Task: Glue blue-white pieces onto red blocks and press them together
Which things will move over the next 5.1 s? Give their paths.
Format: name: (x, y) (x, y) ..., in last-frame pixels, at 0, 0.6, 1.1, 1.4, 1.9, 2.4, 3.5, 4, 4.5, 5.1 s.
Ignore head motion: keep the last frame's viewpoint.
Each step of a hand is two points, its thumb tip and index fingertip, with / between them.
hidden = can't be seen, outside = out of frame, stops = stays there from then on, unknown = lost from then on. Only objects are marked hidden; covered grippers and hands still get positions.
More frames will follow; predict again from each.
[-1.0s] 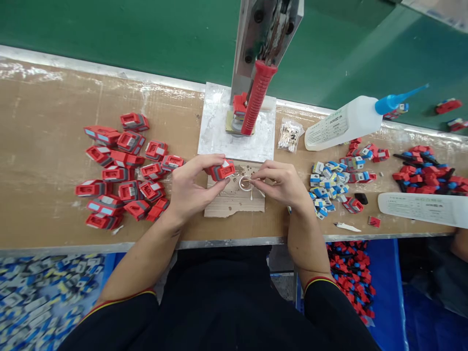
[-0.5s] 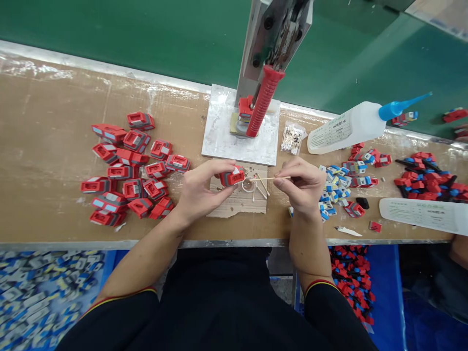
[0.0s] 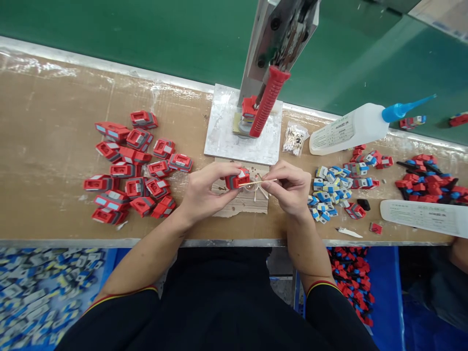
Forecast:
red toy block: (237, 179) (236, 179) (235, 179) (233, 179) (218, 165) (236, 211) (226, 233) (226, 236) (227, 240) (229, 244)
wooden cotton swab: (257, 182) (257, 182) (263, 179) (270, 177) (264, 184) stops
blue-white piece with yellow patch: hidden hidden hidden hidden hidden (318, 223) (265, 235) (261, 239) (248, 251) (244, 255)
left hand: (241, 186)/(243, 175) (241, 185)/(244, 174) (239, 183)/(243, 173) (239, 183)/(240, 172) (223, 176)/(218, 156) (237, 218)/(238, 191) (218, 231)/(235, 214) (225, 241)/(228, 217) (224, 243)/(232, 218) (243, 262)/(232, 233)
right hand: (258, 182)/(257, 183) (257, 181)/(257, 184) (261, 177)/(261, 181) (272, 178)/(272, 181) (331, 185)/(330, 174) (294, 225)/(306, 212) (256, 250)/(268, 230) (251, 253)/(265, 232) (236, 263)/(246, 239) (238, 257)/(243, 245)

